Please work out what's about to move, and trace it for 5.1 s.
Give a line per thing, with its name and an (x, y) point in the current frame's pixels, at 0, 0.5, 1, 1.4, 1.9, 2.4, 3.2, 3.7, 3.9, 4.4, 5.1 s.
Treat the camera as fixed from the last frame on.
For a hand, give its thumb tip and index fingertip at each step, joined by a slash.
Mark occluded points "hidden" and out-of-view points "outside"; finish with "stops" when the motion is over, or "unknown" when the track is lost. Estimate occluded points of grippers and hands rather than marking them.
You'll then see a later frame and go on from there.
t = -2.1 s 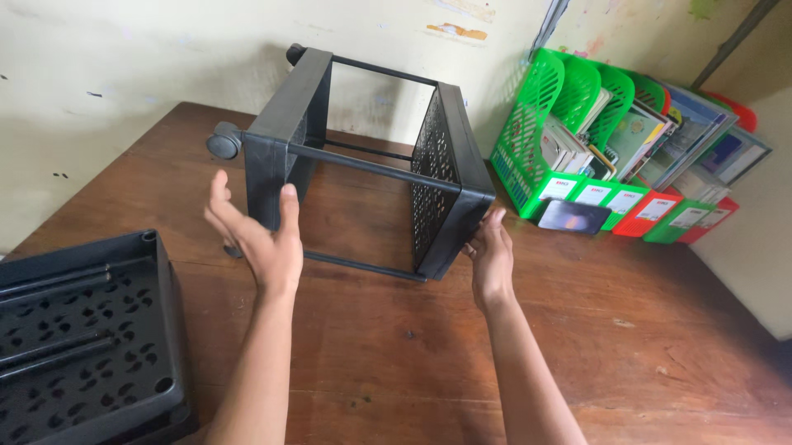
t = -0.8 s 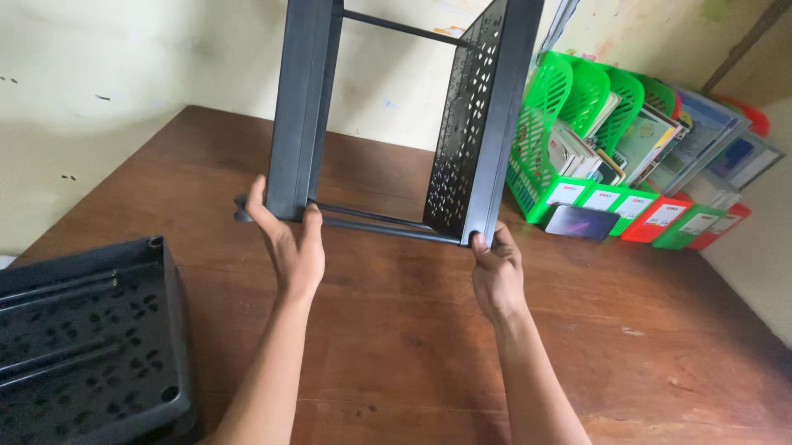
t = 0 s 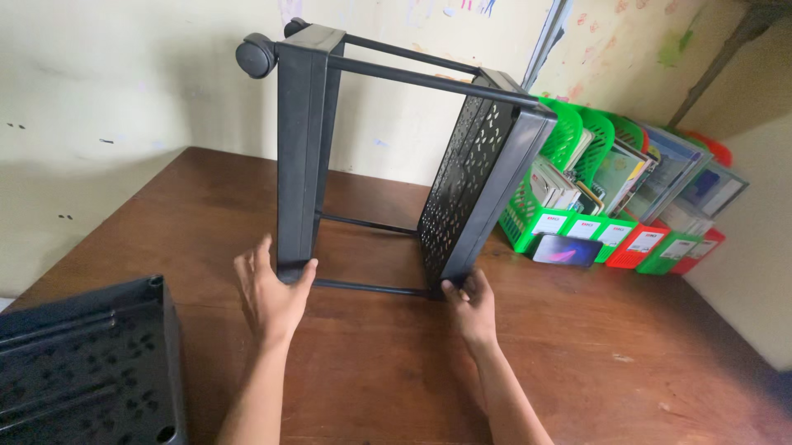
black wheeled rack base with four rods: (306, 155) (311, 143) (301, 142) (290, 144) (299, 155) (304, 151) (318, 180) (306, 182) (302, 187) (317, 183) (303, 186)
black perforated plastic tray: (480, 183) (488, 191) (498, 179) (496, 179) (497, 178) (495, 189) (460, 208) (449, 219) (451, 221) (461, 207) (452, 207)
left hand: (312, 261)/(265, 232) (312, 244)/(276, 205) (322, 237)/(271, 194) (321, 237)/(254, 173) (284, 239)/(260, 189) (261, 241)/(272, 206) (293, 272)/(295, 269) (355, 274)/(349, 257) (397, 261)/(393, 244) (456, 242)/(467, 217) (445, 235)/(452, 226)
right hand: (445, 283)/(453, 267) (463, 271)/(478, 258) (460, 272)/(473, 271) (460, 269)/(473, 270) (484, 263)/(469, 256) (476, 276)/(466, 263) (470, 271)/(464, 268) (453, 282)/(449, 264) (464, 274)/(473, 253) (466, 239)/(481, 217) (451, 245)/(467, 210)

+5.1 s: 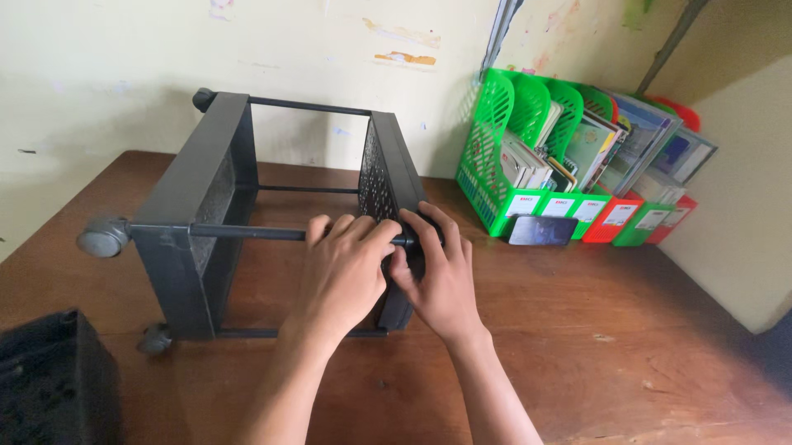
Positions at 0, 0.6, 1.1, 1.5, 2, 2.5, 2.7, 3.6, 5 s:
black wheeled rack base with four rods: (208, 204) (210, 209) (212, 211) (203, 214) (198, 216) (197, 221) (202, 221) (206, 227) (199, 212)
black perforated plastic tray: (392, 210) (391, 212) (394, 216) (393, 217) (391, 223) (392, 225) (384, 221) (398, 225) (404, 224)
left hand: (386, 244)/(393, 233) (398, 244)/(396, 242) (397, 252)/(399, 245) (396, 258)/(391, 252) (410, 273)/(385, 272) (413, 266)/(392, 256) (410, 253)/(394, 238) (417, 263)/(396, 249) (406, 256)/(373, 253)
right hand: (396, 253)/(409, 212) (393, 259)/(402, 219) (398, 257)/(403, 228) (394, 268)/(392, 221) (393, 275)/(377, 230) (398, 274)/(393, 234) (407, 264)/(401, 238) (402, 276)/(462, 243) (393, 272)/(458, 232)

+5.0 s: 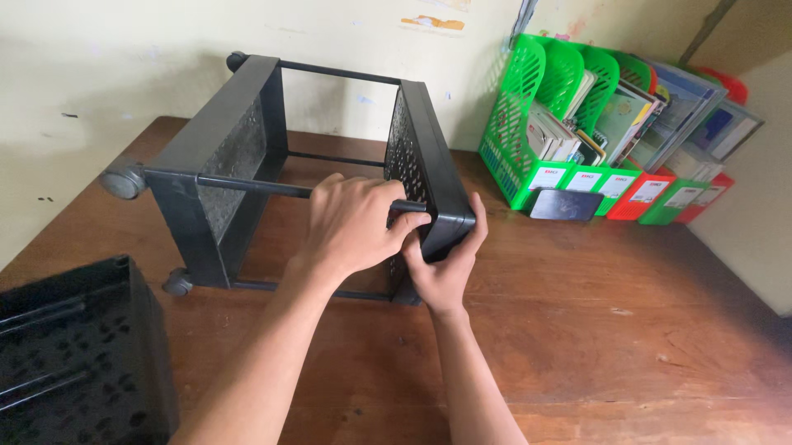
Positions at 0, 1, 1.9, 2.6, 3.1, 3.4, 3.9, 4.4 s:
black wheeled rack base with four rods: (226, 167) (232, 166) (226, 121) (251, 87) (243, 108) (232, 98) (219, 74) (226, 87)
black perforated plastic tray: (423, 185) (425, 189) (416, 146) (457, 119) (452, 137) (446, 148) (463, 120) (467, 133)
left hand: (424, 217)/(392, 213) (376, 245)/(380, 222) (229, 166)/(107, 160) (279, 217)/(229, 199) (269, 237)/(220, 216) (269, 196)/(180, 149) (250, 188)/(194, 147) (129, 191)/(138, 142)
right hand: (411, 233)/(477, 196) (404, 248)/(443, 212) (458, 194)/(448, 165) (440, 241)/(445, 227) (423, 258)/(422, 237) (444, 210)/(453, 183) (447, 221)/(456, 211) (448, 225)/(455, 217)

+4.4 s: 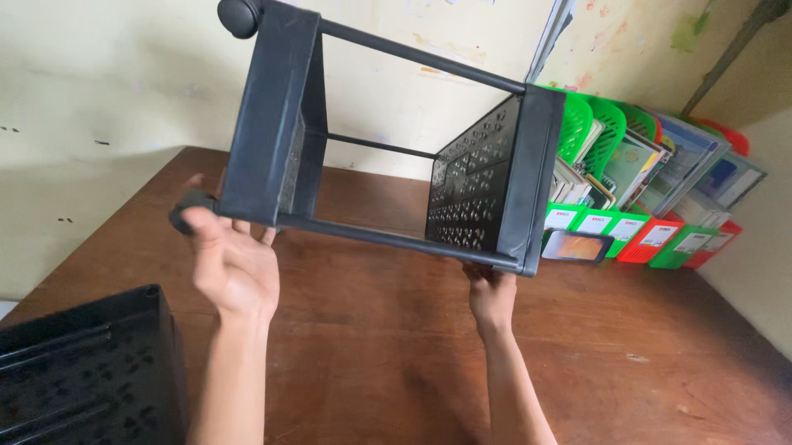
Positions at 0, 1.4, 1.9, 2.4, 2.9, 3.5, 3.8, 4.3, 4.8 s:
black wheeled rack base with four rods: (278, 130) (298, 186) (292, 189) (286, 196) (273, 186) stops
black perforated plastic tray: (495, 179) (460, 212) (461, 198) (462, 206) (469, 218) (494, 235) (504, 235) (505, 275) (453, 317)
left hand: (195, 225)/(197, 178) (253, 264)/(229, 247) (478, 231)/(484, 208) (477, 243)/(488, 214) (469, 248)/(463, 216) (471, 275)/(455, 242) (497, 364)/(440, 265) (402, 343)/(397, 286) (294, 367)/(310, 308)
right hand: (467, 264)/(474, 256) (492, 240)/(515, 219) (464, 243)/(487, 207) (466, 251)/(489, 202) (462, 250)/(476, 204) (468, 231)/(499, 212) (452, 232)/(503, 201) (474, 233)/(503, 175) (640, 291)/(681, 267)

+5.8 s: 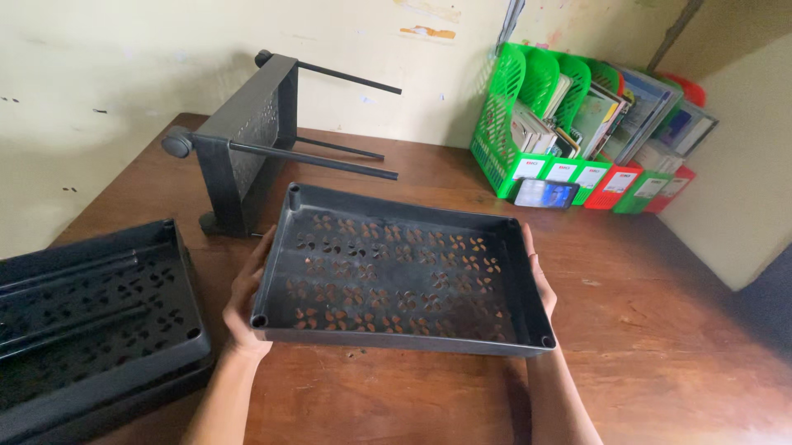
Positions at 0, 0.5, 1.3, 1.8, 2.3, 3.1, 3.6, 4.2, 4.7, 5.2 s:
black perforated plastic tray: (402, 274) (408, 246) (375, 224) (410, 214) (398, 214) (424, 224) (401, 232) (396, 248) (392, 253) (395, 245)
left hand: (248, 269)/(279, 228) (295, 261)/(295, 255) (272, 239)/(257, 223) (293, 262)/(290, 225) (315, 296)/(316, 245) (277, 239)/(293, 252) (256, 254)/(270, 250) (295, 258)/(287, 219) (289, 247)/(278, 232) (281, 243)/(280, 232)
right hand: (537, 250)/(522, 221) (529, 253)/(496, 242) (480, 251)/(480, 252) (503, 243)/(488, 241) (499, 246)/(482, 247) (493, 258)/(513, 223) (519, 253)/(498, 234) (496, 257)/(492, 228) (496, 262)/(495, 222) (490, 255)/(494, 242)

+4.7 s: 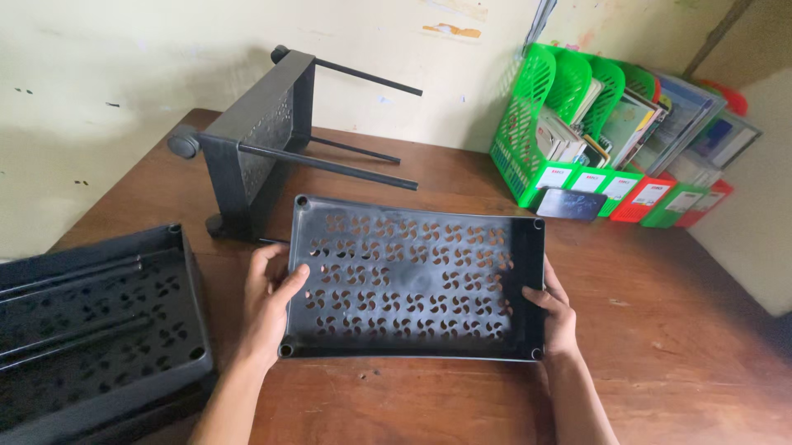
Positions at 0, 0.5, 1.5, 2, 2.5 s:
black perforated plastic tray: (415, 279) (417, 271) (421, 253) (407, 255) (422, 250)
left hand: (304, 271)/(292, 252) (295, 266)/(294, 253) (310, 277)/(287, 243) (310, 284)/(281, 251) (282, 262)/(281, 248)
right hand: (528, 294)/(526, 248) (521, 285)/(526, 270) (563, 275)/(555, 250) (542, 293)/(538, 270) (548, 281)/(555, 254)

